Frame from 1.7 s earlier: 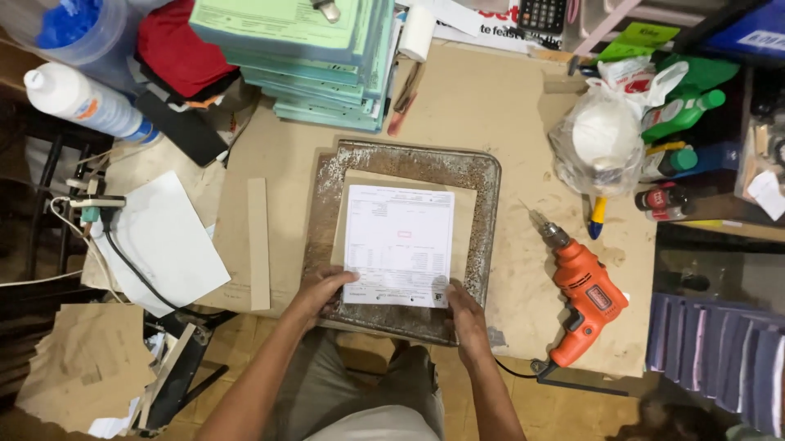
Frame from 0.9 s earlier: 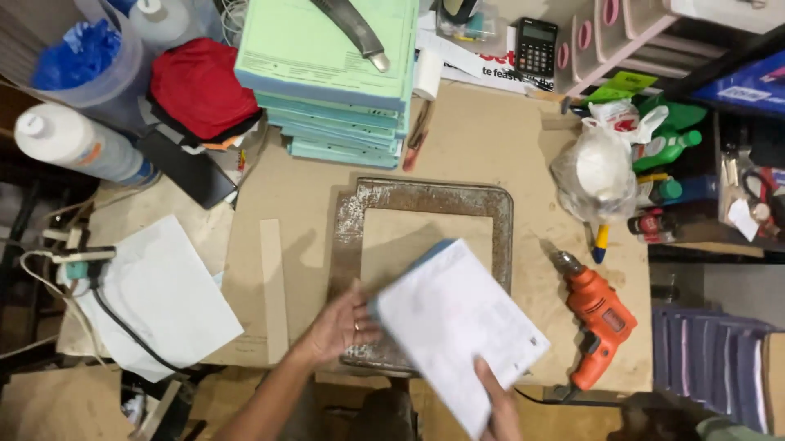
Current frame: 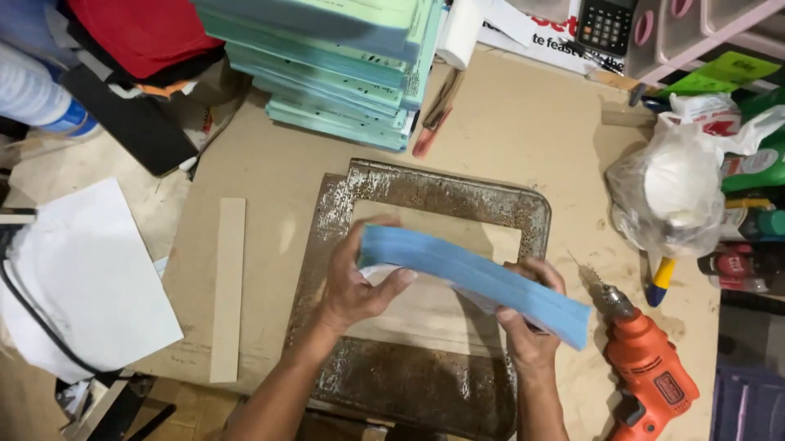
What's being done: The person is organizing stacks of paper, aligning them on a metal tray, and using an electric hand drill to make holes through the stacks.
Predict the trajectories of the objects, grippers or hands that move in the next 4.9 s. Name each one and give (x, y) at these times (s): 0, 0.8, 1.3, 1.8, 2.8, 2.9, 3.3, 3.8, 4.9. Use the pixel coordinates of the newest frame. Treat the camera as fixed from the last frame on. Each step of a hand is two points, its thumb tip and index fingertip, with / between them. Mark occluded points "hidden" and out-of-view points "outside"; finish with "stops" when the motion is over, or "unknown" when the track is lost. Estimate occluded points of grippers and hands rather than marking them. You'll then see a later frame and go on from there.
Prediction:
white paper stack with blue edges: (476, 282) (499, 278) (483, 307) (466, 304) (493, 267) (492, 263) (460, 240) (450, 331) (500, 280)
left hand: (411, 277)/(396, 221) (439, 277)/(500, 227) (453, 292)/(437, 260) (429, 289)/(419, 285) (431, 268)/(413, 214) (432, 267)/(414, 215) (422, 253)/(408, 212) (420, 303)/(404, 271) (410, 249)/(407, 233)
right hand: (513, 312)/(535, 262) (478, 289)/(485, 281) (522, 334)/(510, 306) (496, 313)/(488, 295) (537, 304)/(573, 258) (542, 309)/(593, 246) (489, 272)/(511, 234) (496, 323)/(504, 325) (529, 299)/(544, 299)

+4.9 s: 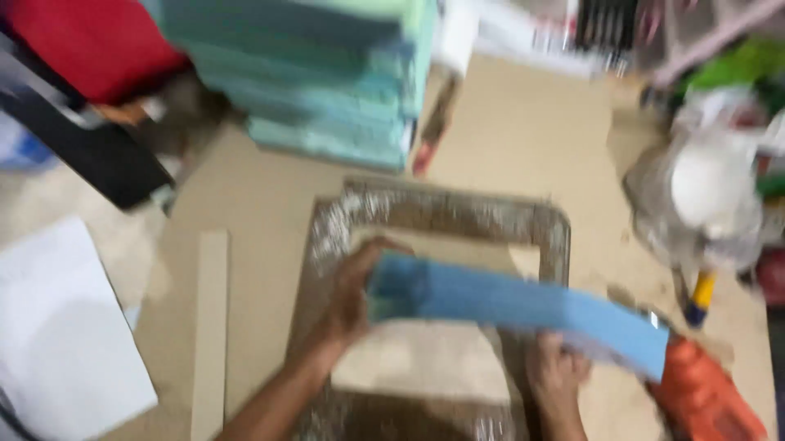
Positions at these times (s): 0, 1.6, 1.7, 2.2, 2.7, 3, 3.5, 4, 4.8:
white paper stack with blue edges: (518, 306) (507, 348) (508, 351) (521, 397) (574, 421) (543, 315) (486, 312) (499, 329) (466, 327)
left hand: (412, 278)/(408, 259) (408, 333)/(409, 286) (408, 335)/(410, 283) (441, 374)/(423, 301) (450, 399)/(438, 263) (427, 317)/(413, 225) (395, 312)/(381, 245) (402, 333)/(396, 275) (436, 414)/(452, 260)
right hand: (549, 324)/(566, 322) (581, 394)/(620, 346) (581, 394)/(620, 346) (607, 405)/(573, 379) (698, 437)/(643, 376) (601, 363)/(600, 334) (539, 354)/(563, 314) (547, 362)/(573, 300) (496, 348)/(512, 314)

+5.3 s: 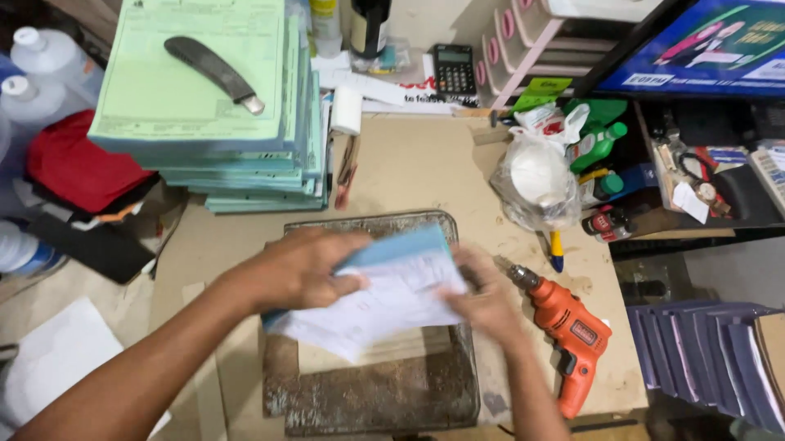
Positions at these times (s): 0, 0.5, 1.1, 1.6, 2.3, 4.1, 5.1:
white paper stack with blue edges: (374, 292) (387, 347) (416, 277) (416, 284) (376, 291) (416, 273) (379, 322)
left hand: (355, 297)/(368, 266) (348, 338)/(325, 323) (343, 296)/(333, 270) (345, 309)/(333, 275) (361, 316)/(338, 277) (342, 286)/(329, 266) (400, 280)/(390, 272)
right hand: (426, 302)/(441, 254) (408, 338)/(419, 328) (439, 300)/(450, 287) (438, 306)/(467, 277) (377, 310)/(391, 269) (444, 289)/(466, 258) (392, 361)/(390, 365)

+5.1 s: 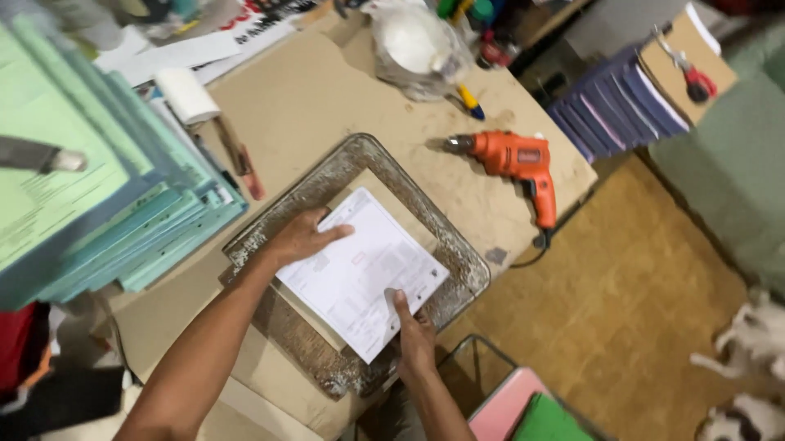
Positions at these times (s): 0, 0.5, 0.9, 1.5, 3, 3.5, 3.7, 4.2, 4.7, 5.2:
narrow cardboard strip: (264, 413) (264, 413) (264, 413) (264, 413) (249, 411) (385, 299) (444, 244) (414, 228) (405, 224) (400, 222)
left hand: (354, 230)/(340, 227) (364, 228)/(336, 215) (363, 229)/(326, 207) (347, 227)/(325, 232) (249, 395)/(225, 417) (365, 307)/(370, 302) (351, 284)/(320, 294) (350, 294)/(310, 309) (344, 295)/(311, 304) (336, 301)/(313, 308)
right hand: (395, 297)/(396, 299) (398, 354)/(398, 346) (389, 351)/(392, 331) (383, 308)/(410, 267) (421, 265)/(413, 244) (395, 300)/(373, 290) (439, 242)/(443, 249) (419, 227)/(416, 220) (406, 233)/(402, 230) (394, 235)/(392, 228)

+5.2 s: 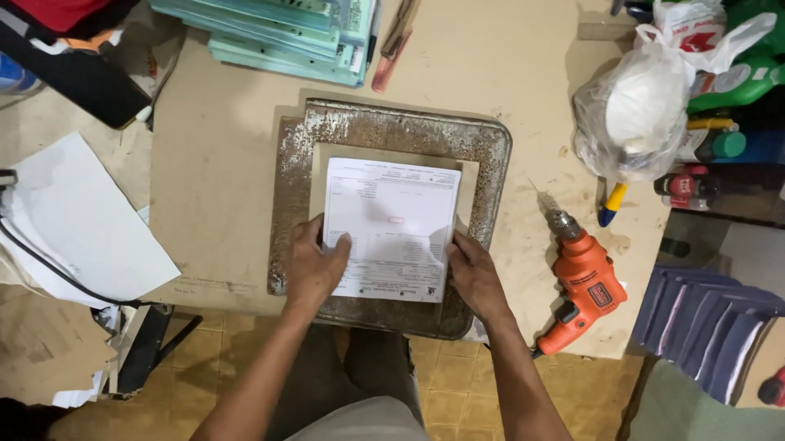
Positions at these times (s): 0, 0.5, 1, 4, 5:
white paper stack with blue edges: (390, 229) (399, 243) (394, 248) (391, 228) (392, 227)
narrow cardboard strip: (457, 239) (459, 232) (463, 225) (390, 149) (393, 151)
left hand: (346, 237)/(324, 219) (346, 239)/(329, 217) (343, 242)/(326, 222) (387, 299)/(376, 300) (365, 330)/(344, 337)
right hand: (441, 242)/(444, 230) (453, 251)/(455, 241) (457, 241)/(450, 239) (418, 162)/(397, 160) (427, 158)/(409, 157)

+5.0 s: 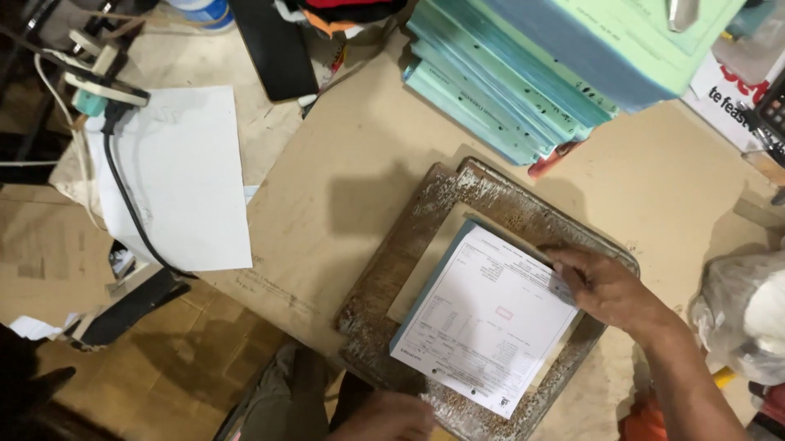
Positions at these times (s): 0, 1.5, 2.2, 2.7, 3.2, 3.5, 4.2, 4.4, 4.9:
narrow cardboard strip: (530, 247) (558, 348) (559, 349) (556, 351) (563, 374) (572, 390) stops
left hand: (425, 424)/(403, 425) (431, 324)/(415, 272) (416, 365)/(416, 290) (419, 355)/(419, 293) (459, 350)/(479, 322) (484, 374)/(497, 354) (508, 405)/(515, 345) (509, 416)/(514, 341) (508, 403)/(511, 337)
right hand: (562, 270)/(533, 256) (538, 370)/(534, 354) (540, 373)/(523, 368) (537, 371)/(518, 369) (572, 393)/(576, 377) (588, 416)/(604, 408) outside outside outside

